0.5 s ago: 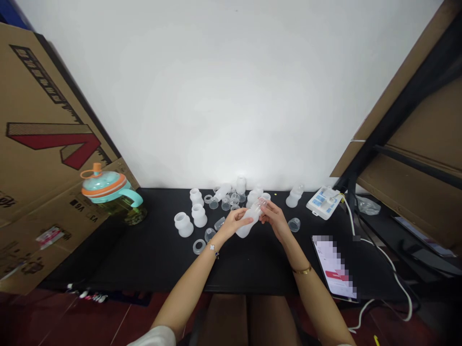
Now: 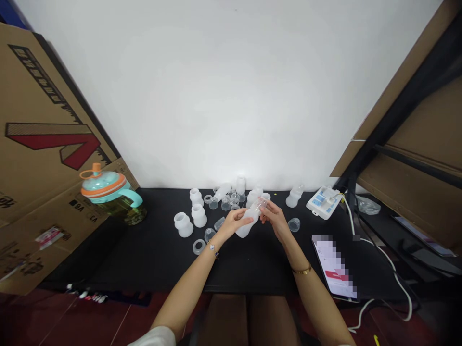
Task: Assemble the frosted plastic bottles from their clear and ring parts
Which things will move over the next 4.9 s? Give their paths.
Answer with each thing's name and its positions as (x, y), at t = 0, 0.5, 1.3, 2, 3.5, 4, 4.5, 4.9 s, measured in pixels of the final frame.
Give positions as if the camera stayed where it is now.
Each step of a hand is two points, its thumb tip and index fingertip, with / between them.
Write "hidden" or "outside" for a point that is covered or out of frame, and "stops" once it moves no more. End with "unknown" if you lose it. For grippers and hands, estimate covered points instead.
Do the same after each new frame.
frosted plastic bottle with clear cap: (249, 219) (249, 220) (249, 220) (249, 217) (257, 223) stops
left hand: (254, 219)/(255, 213) (254, 221)/(257, 212) (254, 220)/(255, 212) (252, 217)/(251, 204) (247, 218)/(249, 200) stops
right hand: (260, 208)/(258, 198) (261, 208)/(257, 199) (260, 207)/(257, 198) (257, 210)/(258, 193) (248, 225)/(252, 197) (251, 231)/(250, 199) stops

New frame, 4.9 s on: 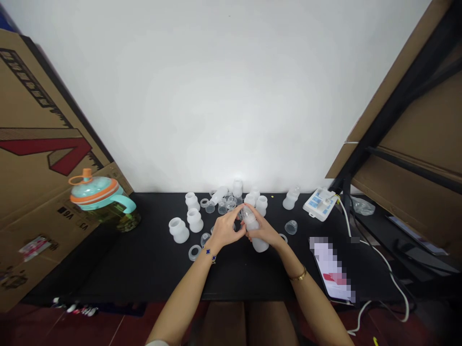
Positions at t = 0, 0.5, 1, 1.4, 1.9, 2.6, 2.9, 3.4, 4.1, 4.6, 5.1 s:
frosted plastic bottle with clear cap: (254, 229) (254, 228) (253, 229) (254, 229) (253, 225) (250, 220) stops
right hand: (247, 234)/(245, 203) (246, 234)/(245, 204) (246, 234)/(244, 204) (246, 235)/(244, 204) (245, 229)/(245, 204) (245, 226)/(245, 204) stops

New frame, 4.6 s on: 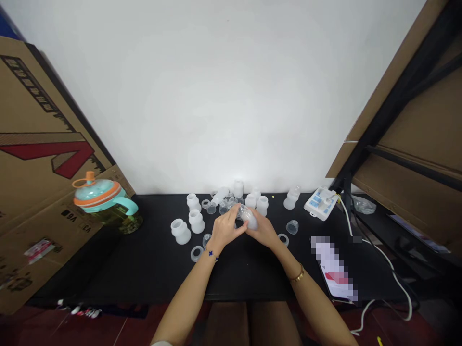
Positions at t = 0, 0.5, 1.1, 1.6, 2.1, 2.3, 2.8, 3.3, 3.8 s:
left hand: (244, 219)/(243, 202) (244, 220)/(242, 202) (243, 218)/(237, 200) (243, 217)/(236, 200) (242, 217)/(236, 202) (242, 217)/(237, 202) (242, 218)/(237, 201) (243, 217)/(235, 200) (241, 216)/(233, 201)

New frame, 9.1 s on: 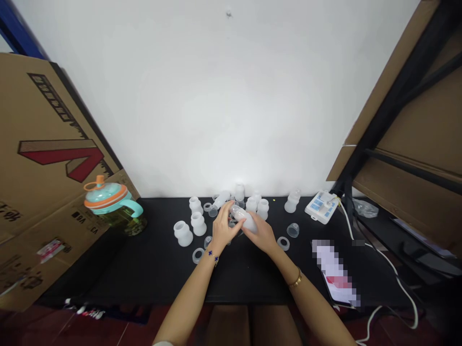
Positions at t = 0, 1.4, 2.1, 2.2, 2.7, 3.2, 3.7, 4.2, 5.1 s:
frosted plastic bottle with clear cap: (245, 218) (245, 219) (247, 219) (246, 219) (246, 220) (247, 216) (256, 217) (255, 217) (252, 218)
left hand: (242, 218)/(234, 202) (239, 217)/(235, 202) (240, 218)/(235, 203) (240, 218)/(235, 203) (239, 218)/(234, 205) (240, 218)/(234, 200) (243, 220)/(242, 208) stops
right hand: (244, 227)/(245, 213) (244, 228)/(246, 215) (245, 227)/(247, 214) (245, 227)/(247, 214) (245, 227)/(246, 214) (244, 225)/(246, 212) (260, 210)/(250, 214) (256, 213)/(251, 210) (250, 219)/(249, 208)

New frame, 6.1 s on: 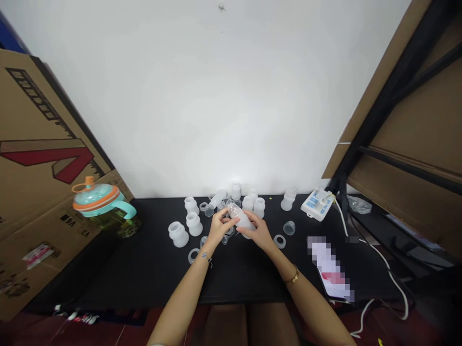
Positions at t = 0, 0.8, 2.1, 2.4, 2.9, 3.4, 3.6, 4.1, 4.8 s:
frosted plastic bottle with clear cap: (241, 218) (246, 218) (284, 203) stops
left hand: (240, 218)/(237, 211) (229, 208)/(232, 205) (237, 216)/(238, 211) stops
right hand: (238, 228)/(240, 213) (243, 222)/(247, 209) (279, 202)/(289, 197) (280, 204)/(290, 199) (283, 205)/(291, 201) (283, 206)/(291, 201) (284, 206)/(291, 201) (284, 206)/(293, 199) (285, 204)/(294, 197)

